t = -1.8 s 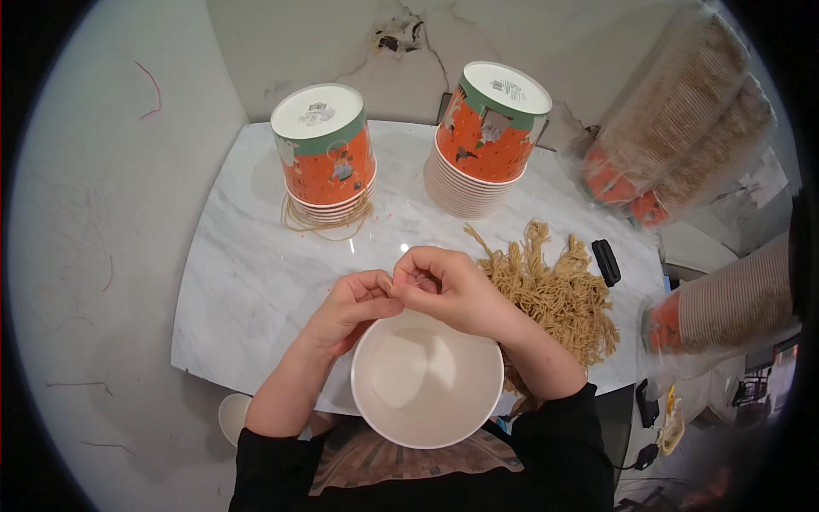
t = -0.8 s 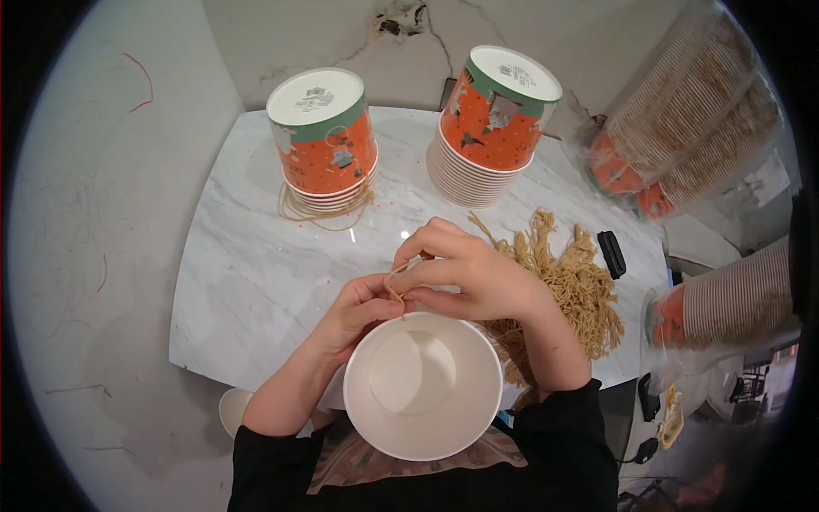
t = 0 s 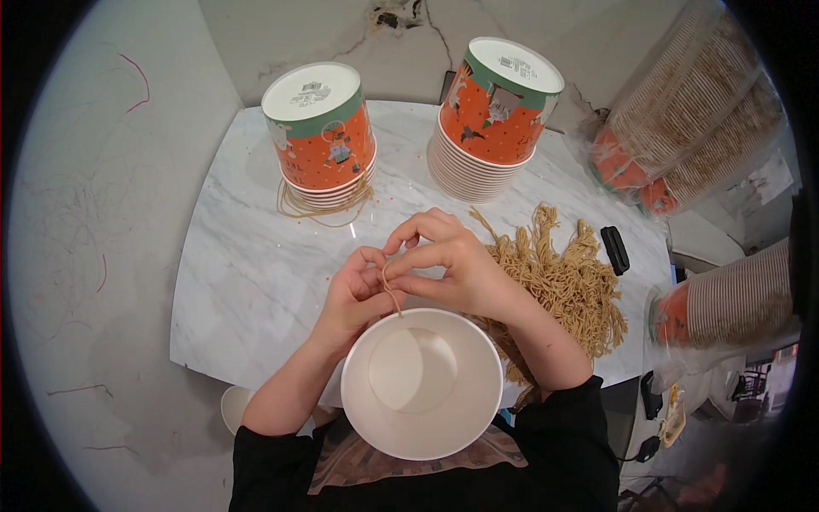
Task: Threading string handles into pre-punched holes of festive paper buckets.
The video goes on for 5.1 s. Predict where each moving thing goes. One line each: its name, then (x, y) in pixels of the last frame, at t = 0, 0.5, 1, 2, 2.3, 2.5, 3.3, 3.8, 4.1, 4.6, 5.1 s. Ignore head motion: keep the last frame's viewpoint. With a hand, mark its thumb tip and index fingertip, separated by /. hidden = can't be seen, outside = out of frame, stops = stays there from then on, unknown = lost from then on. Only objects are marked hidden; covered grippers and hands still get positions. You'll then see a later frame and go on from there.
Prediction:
tan twine string: (386, 283) (393, 290) (396, 301) (388, 313) (391, 305) (392, 310) (391, 307) (397, 315) (397, 312) (387, 310) (395, 302)
left hand: (398, 296)/(387, 260) (405, 298)/(401, 261) (391, 299)/(392, 287) (379, 309)/(376, 318) (385, 311)/(378, 312) (388, 308)/(384, 308) (388, 320)/(387, 293) (387, 319)/(392, 307) (388, 320)/(393, 310) (383, 302)/(381, 307) (383, 287)/(393, 292)
right hand: (403, 284)/(390, 276) (415, 293)/(407, 286) (416, 289)/(412, 283) (408, 315)/(407, 311) (410, 316)/(410, 309) (407, 314)/(412, 307) (410, 297)/(409, 293) (409, 295)/(405, 292) (407, 291)/(409, 289) (406, 307)/(407, 299) (409, 302)/(416, 293)

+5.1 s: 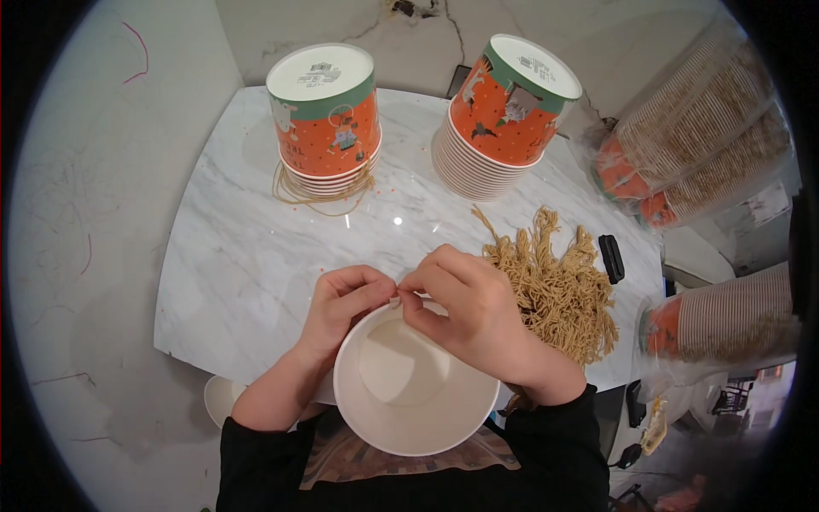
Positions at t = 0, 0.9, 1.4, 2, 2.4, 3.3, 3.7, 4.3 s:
left hand: (383, 283)/(392, 288) (393, 297)/(392, 291) (383, 274)/(400, 279) (384, 296)/(392, 288) (384, 295)/(392, 288) (387, 294)/(388, 290) (377, 287)/(377, 286) (376, 278)/(377, 278)
right hand: (411, 300)/(420, 292) (410, 297)/(410, 288) (417, 297)/(430, 290) (413, 299)/(423, 290) (410, 302)/(422, 292) (407, 301)/(419, 293) (403, 312)/(411, 305) (412, 323)/(418, 315)

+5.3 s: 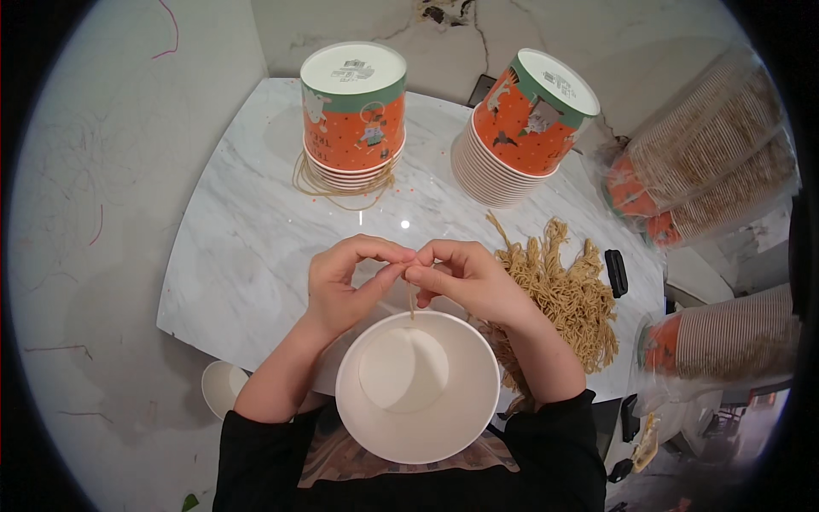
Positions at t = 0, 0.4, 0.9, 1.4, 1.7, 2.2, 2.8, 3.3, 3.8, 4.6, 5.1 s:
orange and green paper bucket: (417, 385) (416, 377) (415, 378) (398, 381) (395, 380) (401, 376) (401, 376) (401, 376) (406, 281) (422, 303) (427, 306)
tan twine string: (411, 288) (404, 282) (398, 259) (384, 265) (409, 231) (441, 263) (473, 293) (458, 310) (488, 315) (445, 307) (422, 303)
left hand: (397, 268)/(397, 254) (395, 261)/(389, 240) (376, 244)/(356, 226) (372, 242)/(347, 227) (364, 244)/(346, 232) (408, 269)/(421, 214) (456, 295)/(456, 305) (405, 445)/(438, 402) (415, 344)/(432, 288) (394, 325)/(397, 272) (392, 320)/(396, 312)
right hand: (410, 276)/(410, 284) (405, 269)/(399, 274) (408, 286)/(401, 287) (404, 269)/(390, 283) (524, 186)/(503, 187) (478, 259)/(488, 271) (460, 308)/(461, 257) (481, 302)/(481, 296) (497, 313)/(503, 308) (440, 323)/(441, 319) (446, 306)/(444, 296)

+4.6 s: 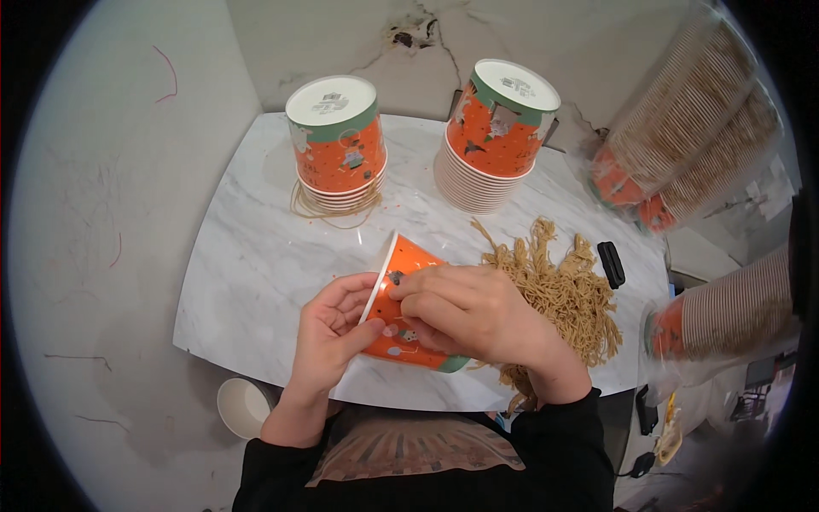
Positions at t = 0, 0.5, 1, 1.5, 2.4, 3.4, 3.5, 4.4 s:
orange and green paper bucket: (412, 307) (418, 310) (417, 306) (418, 306) (417, 309) (435, 356) (437, 359) (443, 341)
tan twine string: (418, 301) (400, 300) (400, 290) (402, 296) (398, 291) hidden hidden (396, 327)
left hand: (380, 325)/(380, 276) (380, 322)/(383, 314) (376, 304)/(392, 302) (369, 297)/(378, 304) (384, 308)/(400, 296) (413, 284)/(410, 279) (409, 283)/(406, 281) (400, 259)/(399, 237)
right hand: (419, 318)/(416, 312) (424, 303)/(417, 291) (422, 302)/(416, 287) (422, 305)/(416, 291) (415, 309)/(410, 295) (436, 285)/(432, 275) (437, 289)/(436, 276) (440, 269)/(439, 260)

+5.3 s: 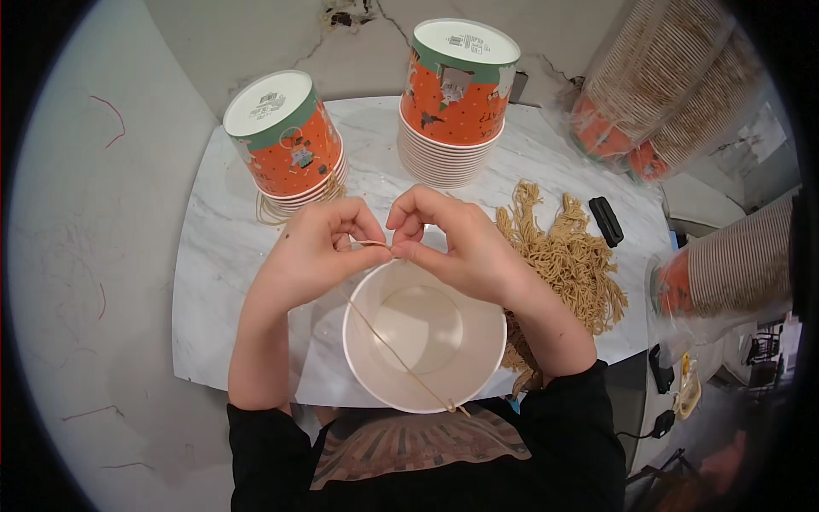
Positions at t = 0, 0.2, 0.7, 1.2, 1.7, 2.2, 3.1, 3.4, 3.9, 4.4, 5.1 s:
orange and green paper bucket: (424, 330) (427, 331) (423, 330) (423, 329) (421, 330) (421, 329) (419, 316) (415, 314) (413, 313) stops
tan twine string: (365, 320) (365, 319) (364, 327) (363, 320) (361, 313) (359, 313) (380, 305) (375, 305) (370, 306) stops
left hand: (382, 254)/(375, 246) (379, 252)/(379, 245) (380, 255)/(387, 254) (380, 247)/(382, 248) (382, 241)/(385, 243) (383, 247)/(382, 247) (396, 225)/(391, 218) (397, 225)/(393, 218) (391, 224)/(392, 213) (394, 224)/(389, 213) (390, 222)/(373, 216)
right hand: (401, 248)/(401, 226) (408, 253)/(406, 229) (405, 263)/(410, 243) (394, 271)/(413, 256) (396, 260)/(407, 251) (403, 260)/(410, 253) (417, 223)/(419, 213) (417, 215)/(417, 211) (405, 215)/(407, 214) (408, 218)/(410, 218) (399, 226)/(403, 223)

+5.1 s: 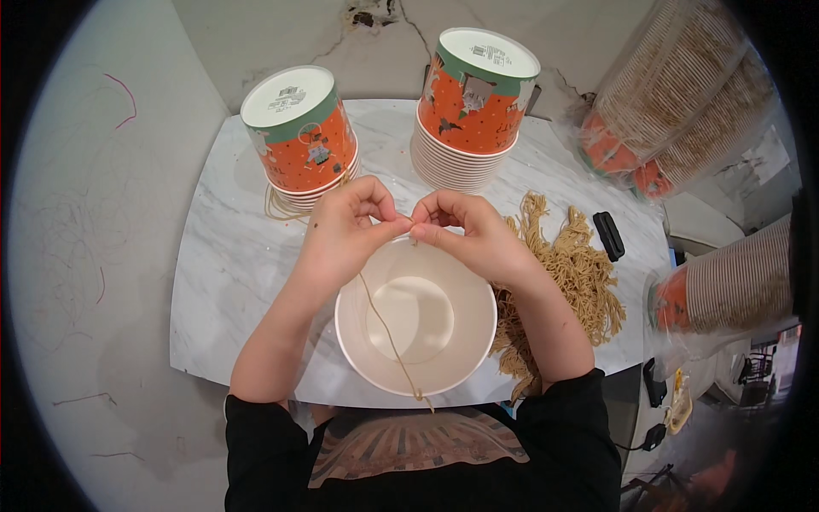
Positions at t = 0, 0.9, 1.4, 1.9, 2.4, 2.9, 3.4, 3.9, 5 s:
orange and green paper bucket: (416, 316) (413, 317) (412, 320) (412, 324) (414, 338) (409, 339) (408, 337) (402, 357) (375, 345)
left hand: (403, 225)/(386, 218) (403, 234)/(397, 232) (392, 228)/(392, 232) (376, 233)/(368, 235) (380, 240)/(370, 238) (388, 228)/(388, 221) (369, 229)/(374, 216) (353, 235)/(353, 228) (306, 371)/(361, 316)
right hand: (412, 230)/(415, 226) (415, 231)/(416, 230) (410, 243)/(417, 232) (415, 248)/(421, 242) (417, 264)/(417, 258) (399, 238)/(397, 240) (401, 247)/(400, 249) (398, 273)/(390, 275) (464, 341)/(451, 336)

